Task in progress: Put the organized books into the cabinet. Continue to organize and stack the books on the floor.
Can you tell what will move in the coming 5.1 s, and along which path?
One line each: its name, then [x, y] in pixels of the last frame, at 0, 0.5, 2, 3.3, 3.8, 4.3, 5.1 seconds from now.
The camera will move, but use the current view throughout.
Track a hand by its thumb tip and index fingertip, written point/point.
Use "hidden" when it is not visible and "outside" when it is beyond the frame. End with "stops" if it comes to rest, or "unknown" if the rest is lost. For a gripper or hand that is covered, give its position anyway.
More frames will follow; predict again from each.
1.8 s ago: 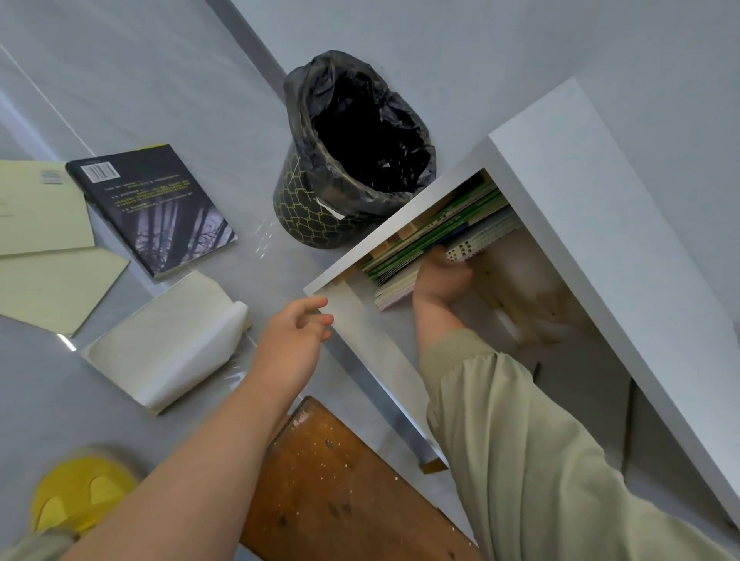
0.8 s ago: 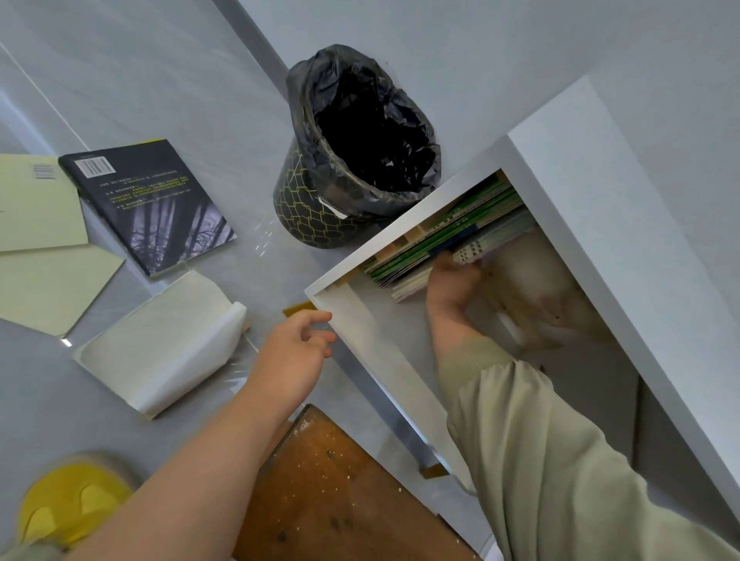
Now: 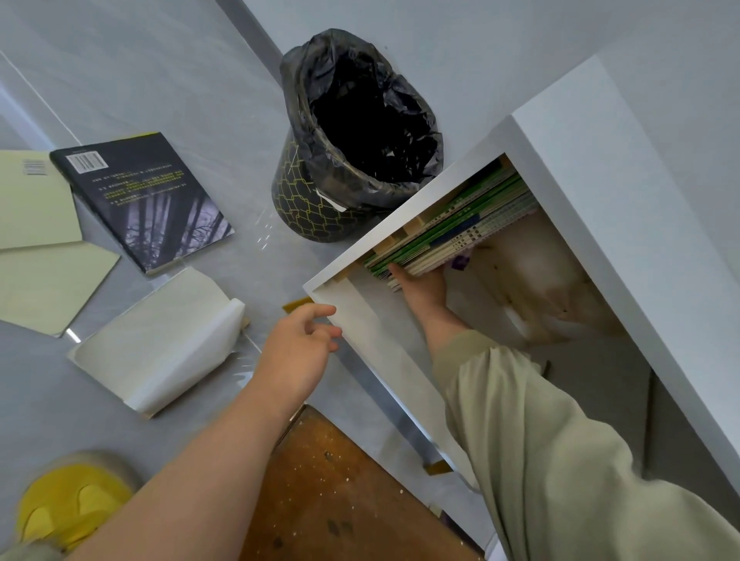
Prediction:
left hand: [319, 324]/[335, 301] [311, 330]/[326, 306] [230, 350]/[248, 328] unknown
right hand: [390, 266]/[415, 256] [396, 277]/[402, 280] [303, 317]/[321, 323] outside unknown

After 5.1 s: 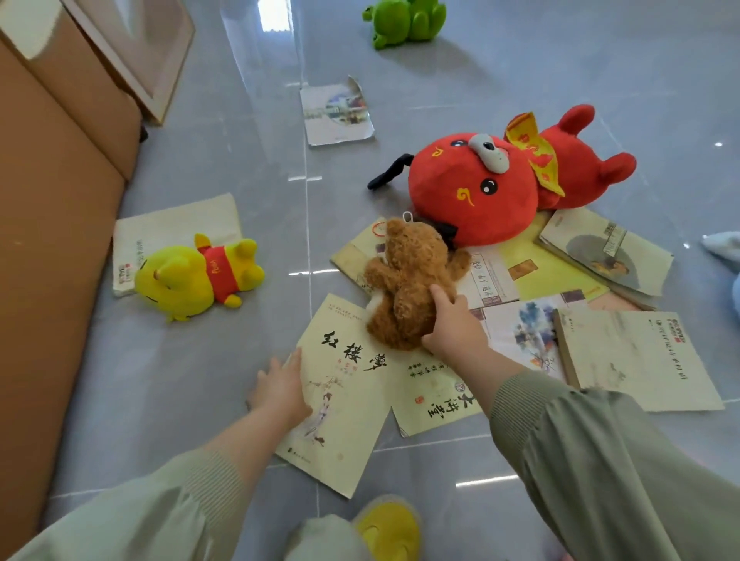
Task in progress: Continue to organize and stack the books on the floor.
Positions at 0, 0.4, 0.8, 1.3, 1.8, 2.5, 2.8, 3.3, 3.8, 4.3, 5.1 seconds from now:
brown plush animal: [413, 281] [414, 284] [324, 221] [309, 219] stops
cream book with calligraphy title and lady illustration: [338, 391] [329, 400] [336, 393] [326, 374] [324, 372] [400, 446] [403, 456] [402, 442] [408, 445] [421, 442] [449, 448]
white textbook with two painted figures: [486, 275] [486, 275] [486, 275] [449, 276] [437, 274] [423, 362] [420, 373] [399, 361] [397, 373] [439, 321] hidden
pinkish-white textbook with blue painting: [532, 335] [532, 335] [532, 335] [532, 335] [532, 335] [532, 335] [527, 345] [520, 332] [457, 311] [386, 360] [404, 367]
left hand: [312, 407]/[293, 345] [282, 411]/[256, 383] [329, 428]/[315, 352] [319, 401]/[298, 327] [282, 367]/[288, 360] [358, 351]/[376, 378] [389, 391]/[380, 383] [362, 390]/[364, 379] [351, 399]/[348, 373] [358, 379]/[356, 369] [383, 378]/[377, 326]
right hand: [424, 336]/[430, 286] [411, 289]/[423, 278] [360, 263]/[385, 250] [426, 296]/[427, 301] [432, 301]/[431, 293] [474, 400]/[467, 396] [519, 393]/[513, 391] [510, 367]/[507, 370] [478, 371]/[472, 351] [453, 400]/[446, 401] [467, 394]/[464, 402]

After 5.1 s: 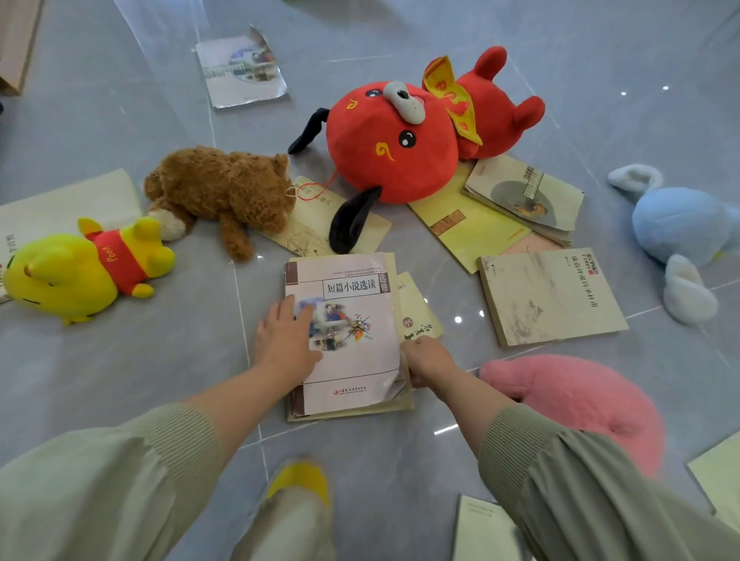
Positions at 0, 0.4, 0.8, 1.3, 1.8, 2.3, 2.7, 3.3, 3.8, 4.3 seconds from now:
pinkish-white textbook with blue painting: [345, 333] [343, 348] [343, 348] [343, 348] [343, 348] [343, 348] [343, 348] [388, 293] hidden hidden
yellow textbook with round orange picture: [466, 222] [466, 222] [466, 222] [466, 215] [458, 202] [459, 197] [401, 267] [340, 328] [345, 342] [369, 307]
thick beige book with landscape cover: [553, 296] [553, 296] [567, 293] [580, 300] stops
left hand: [322, 347]/[310, 296] [378, 321]/[383, 259] [398, 313]/[412, 251] [400, 312]/[409, 255] [401, 308]/[402, 238] [413, 197]/[415, 202] [364, 260]/[372, 254] [299, 347]/[293, 328] [321, 348]/[297, 340] [322, 326]/[316, 298]
right hand: [408, 349]/[405, 358] [448, 307]/[452, 285] [486, 290]/[488, 286] [469, 263]/[477, 234] [496, 258]/[489, 249] [487, 193]/[537, 151] [436, 279]/[434, 284] [404, 369]/[394, 367] [388, 370]/[390, 362] [398, 355]/[403, 325]

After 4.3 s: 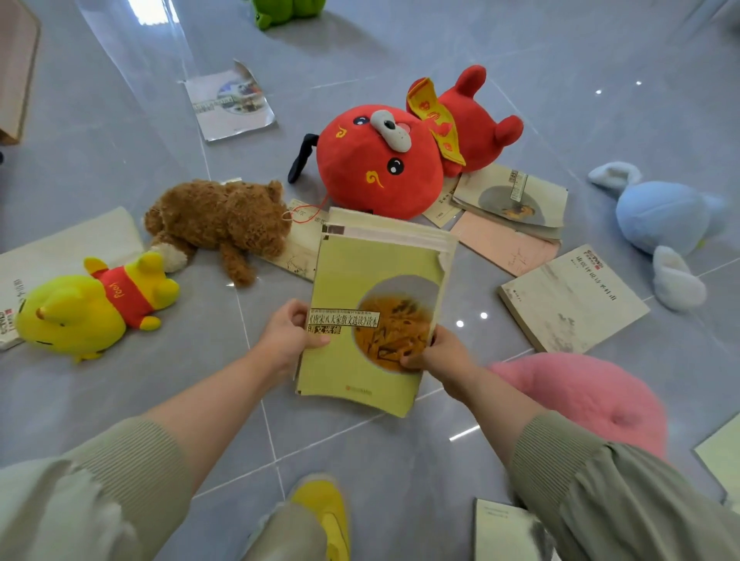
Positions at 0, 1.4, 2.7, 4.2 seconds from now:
yellow textbook with round orange picture: [370, 322] [420, 326] stops
cream textbook with round gray picture: [511, 199] [511, 199] [509, 191] [530, 268]
left hand: [327, 344]/[319, 317] [432, 267]/[432, 238] [457, 261]/[447, 246] [430, 288]/[413, 252]
right hand: [402, 366]/[404, 336] [482, 284]/[496, 272] [514, 221]/[505, 202] [519, 322]/[517, 316]

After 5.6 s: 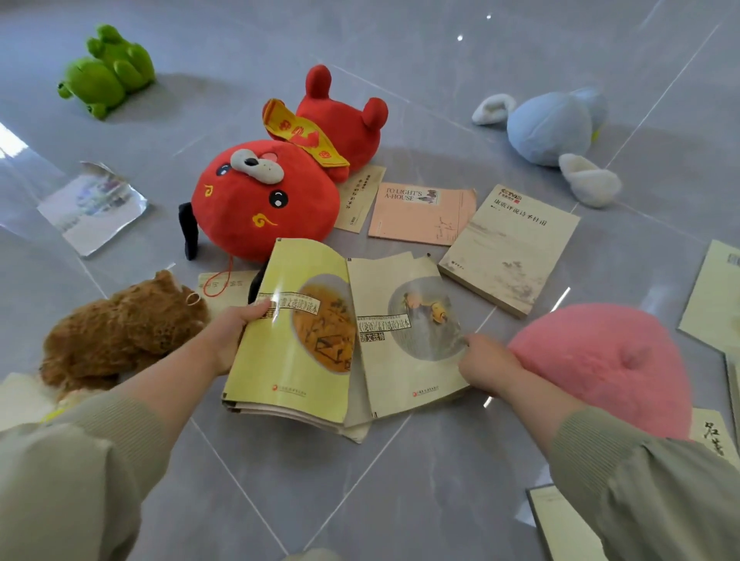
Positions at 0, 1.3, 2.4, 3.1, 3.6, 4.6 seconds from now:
yellow textbook with round orange picture: [295, 333] [386, 339] [416, 301] [425, 306] [430, 297] [402, 377]
cream textbook with round gray picture: [410, 333] hidden [421, 271] [432, 265] hidden hidden
left hand: [273, 306]/[288, 316] [362, 341]/[346, 325] [389, 315]/[381, 270] [391, 313]/[391, 270] [397, 287]/[388, 297] [410, 342]/[427, 278]
right hand: [467, 357]/[454, 350] [413, 353]/[424, 363] [439, 318]/[455, 276] [455, 333]/[463, 288] [466, 274]/[466, 276] [528, 290]/[527, 292]

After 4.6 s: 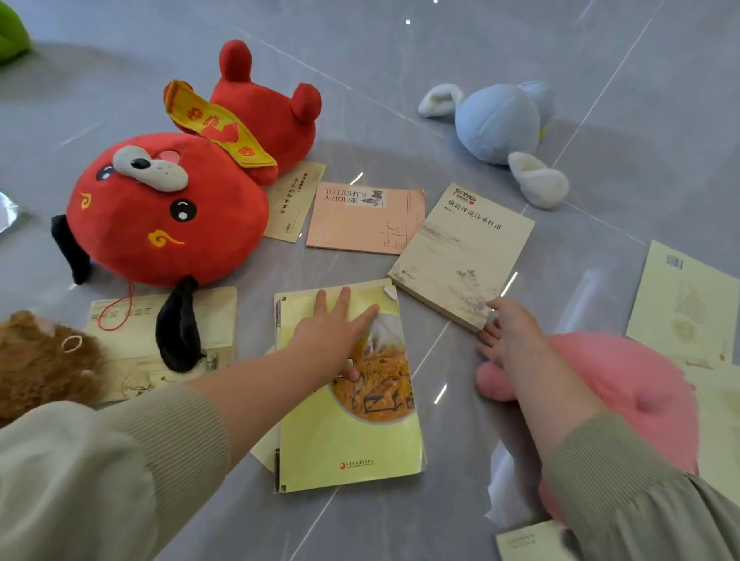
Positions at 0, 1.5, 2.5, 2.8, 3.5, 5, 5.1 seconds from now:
thick beige book with landscape cover: [462, 254] [340, 331] [349, 375] stops
pink plush toy: [613, 405] [613, 405] [613, 405] [678, 456] [589, 347] [525, 315] [525, 315]
pale green Hamlet booklet: [535, 544] [535, 544] [535, 544] [535, 544] [535, 544] [666, 477] [659, 475]
pale green booklet with sun emblem and barcode: [715, 416] [715, 416] [715, 416] [715, 416] [715, 416] [703, 426] [698, 426]
left hand: [356, 372]/[374, 296] [290, 320]/[299, 303] [373, 367]/[380, 334] [500, 355]/[500, 331] [587, 357]/[596, 291] [574, 454]/[591, 445] [569, 446]/[583, 435]
right hand: [482, 305]/[481, 307] [396, 392]/[379, 368] [446, 393]/[442, 347] [629, 371]/[619, 350] [640, 366]/[612, 341] outside outside

